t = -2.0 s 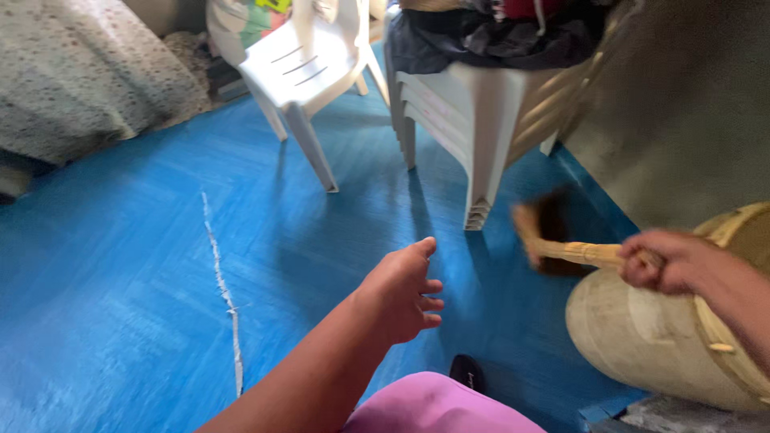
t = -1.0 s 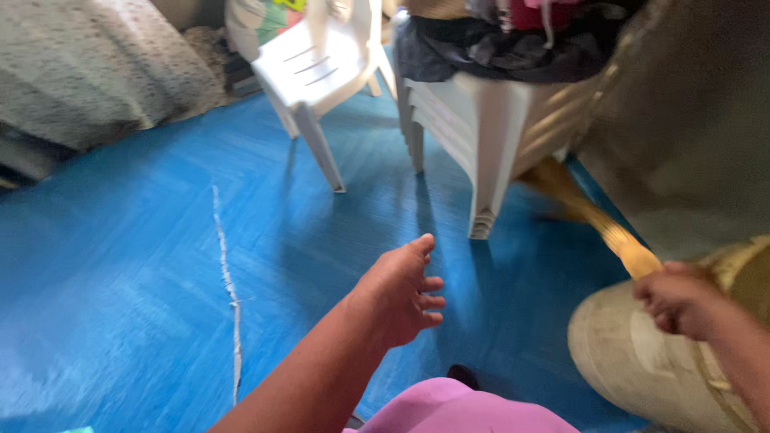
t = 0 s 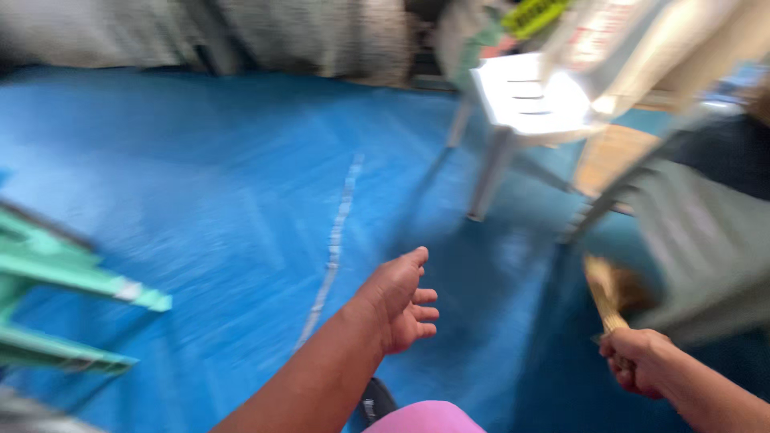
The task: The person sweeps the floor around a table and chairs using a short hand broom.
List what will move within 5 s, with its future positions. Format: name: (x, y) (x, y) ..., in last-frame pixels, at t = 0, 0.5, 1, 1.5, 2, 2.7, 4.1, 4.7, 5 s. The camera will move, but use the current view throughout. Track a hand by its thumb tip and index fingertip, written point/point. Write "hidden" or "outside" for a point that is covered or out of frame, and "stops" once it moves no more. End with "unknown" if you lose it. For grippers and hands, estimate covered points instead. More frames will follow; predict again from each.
short straw hand broom: (610, 310) (373, 252) (466, 218) (348, 170) (371, 234) (229, 236) (302, 267) (263, 258) (241, 292)
left hand: (423, 250)/(416, 271) (325, 213)/(335, 238) (277, 195)/(293, 222) (277, 174)/(296, 201) (191, 225)/(217, 249) (157, 226)/(190, 247) (175, 275)/(213, 295) (181, 268)/(215, 284) (108, 295)/(151, 311)
right hand: (605, 351)/(611, 351) (433, 260)/(432, 274) (474, 239)/(482, 234) (415, 157)/(414, 166) (367, 221)/(373, 221) (288, 198)/(297, 199) (296, 219)/(305, 228) (308, 218)/(314, 217) (239, 246)/(244, 242)

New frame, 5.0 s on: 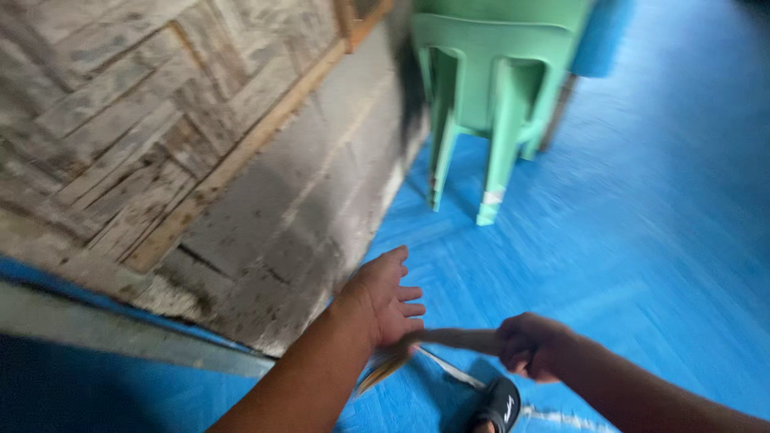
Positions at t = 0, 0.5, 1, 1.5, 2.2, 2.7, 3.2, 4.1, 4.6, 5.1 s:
short straw hand broom: (440, 338) (471, 252) (409, 188) (430, 221) (538, 224) (651, 191) (668, 313) (761, 339) (728, 248) outside
left hand: (405, 248)/(405, 271) (398, 196)/(403, 224) (336, 151)/(340, 182) (422, 118)/(423, 152) (547, 97)/(532, 133) (622, 93)/(601, 130) (665, 61)/(639, 98) outside/(738, 132) outside outside
right hand: (498, 333)/(504, 340) (523, 282)/(532, 291) (433, 193)/(436, 189) (491, 221)/(489, 228) (628, 240)/(619, 252) (682, 260)/(688, 269) (638, 308)/(645, 316) (705, 350)/(692, 353) (752, 292)/(745, 297) outside

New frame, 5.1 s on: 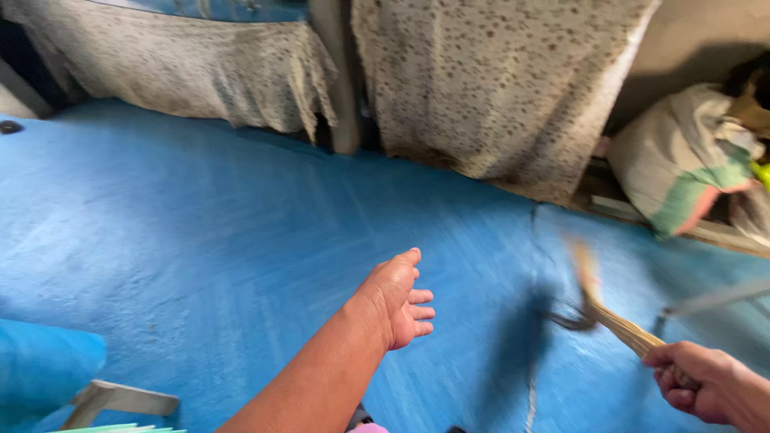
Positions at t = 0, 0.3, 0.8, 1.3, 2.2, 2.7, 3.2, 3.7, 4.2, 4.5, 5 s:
short straw hand broom: (605, 318) (474, 313) (423, 242) (483, 245) (517, 176) (423, 152) (412, 136) (352, 120) (311, 119) (242, 91) (347, 145)
left hand: (417, 249)/(415, 273) (308, 224)/(316, 250) (326, 191)/(335, 217) (333, 144)/(338, 173) (374, 96)/(376, 127) (347, 74)/(354, 103) unknown
right hand: (650, 359)/(657, 363) (476, 333)/(484, 331) (505, 284)/(511, 289) (491, 259)/(499, 255) (524, 184)/(525, 188) (492, 154)/(497, 156) (424, 138)/(428, 132) (405, 118)/(409, 120) (315, 108)/(321, 106) (281, 83)/(288, 85) (331, 125)/(338, 125)

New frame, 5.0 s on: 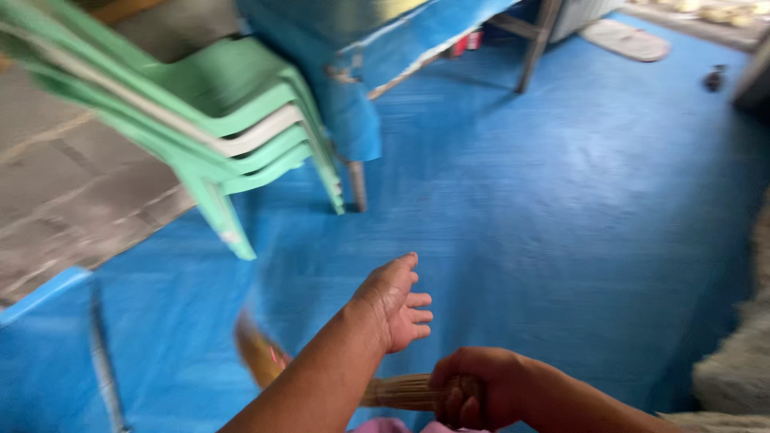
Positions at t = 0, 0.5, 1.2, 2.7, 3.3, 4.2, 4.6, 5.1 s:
short straw hand broom: (375, 392) (432, 316) (265, 368) (142, 299) (111, 301) (70, 264) (6, 239) (0, 265)
left hand: (412, 255)/(413, 278) (235, 356)/(260, 371) (157, 316)/(191, 330) outside/(4, 368) outside outside outside outside
right hand: (434, 382)/(434, 398) (434, 350)/(443, 353) (309, 316)/(320, 326) (152, 287)/(160, 280) (117, 255)/(127, 251) (92, 224)/(104, 233) (6, 232)/(18, 234) (31, 222)/(36, 219)

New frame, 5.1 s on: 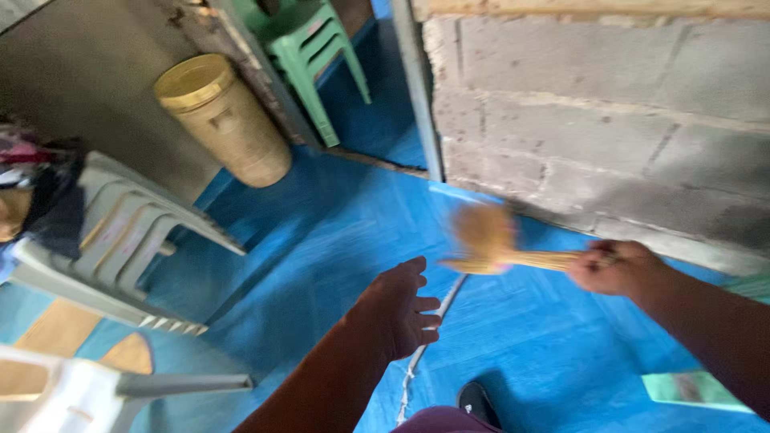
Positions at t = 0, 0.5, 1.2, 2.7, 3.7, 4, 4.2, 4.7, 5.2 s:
short straw hand broom: (520, 256) (577, 282) (692, 346) outside outside outside outside outside outside
left hand: (421, 259)/(423, 283) (523, 237)/(514, 262) (599, 293)/(581, 314) outside outside outside outside outside outside
right hand: (587, 248)/(594, 250) (577, 315)/(572, 322) (683, 352)/(698, 361) outside unknown

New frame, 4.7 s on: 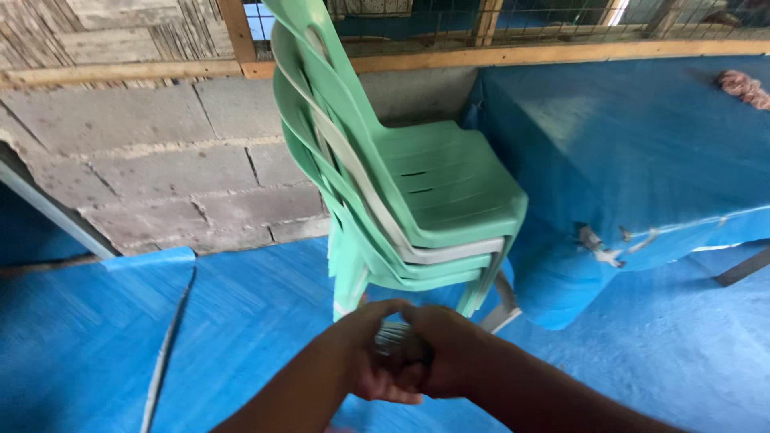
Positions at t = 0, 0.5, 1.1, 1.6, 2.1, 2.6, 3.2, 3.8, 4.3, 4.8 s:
short straw hand broom: (390, 342) outside (226, 316) (149, 288) (236, 262) (130, 271) (190, 276) (253, 286) (190, 311) (357, 398)
left hand: (409, 305)/(421, 345) outside (259, 324)/(252, 335) (105, 310)/(114, 318) (216, 259)/(220, 272) (152, 301)/(145, 308) (115, 290)/(114, 304) (218, 301)/(212, 310) (180, 349)/(190, 332) (313, 390)/(316, 414)
right hand: (397, 301)/(392, 327) (415, 337)/(411, 359) (387, 287)/(388, 300) (332, 261)/(332, 277) (341, 252)/(345, 268) (319, 253)/(324, 265) (323, 241)/(323, 257) (336, 231)/(338, 249) (396, 277)/(398, 291) (511, 391)/(496, 400)

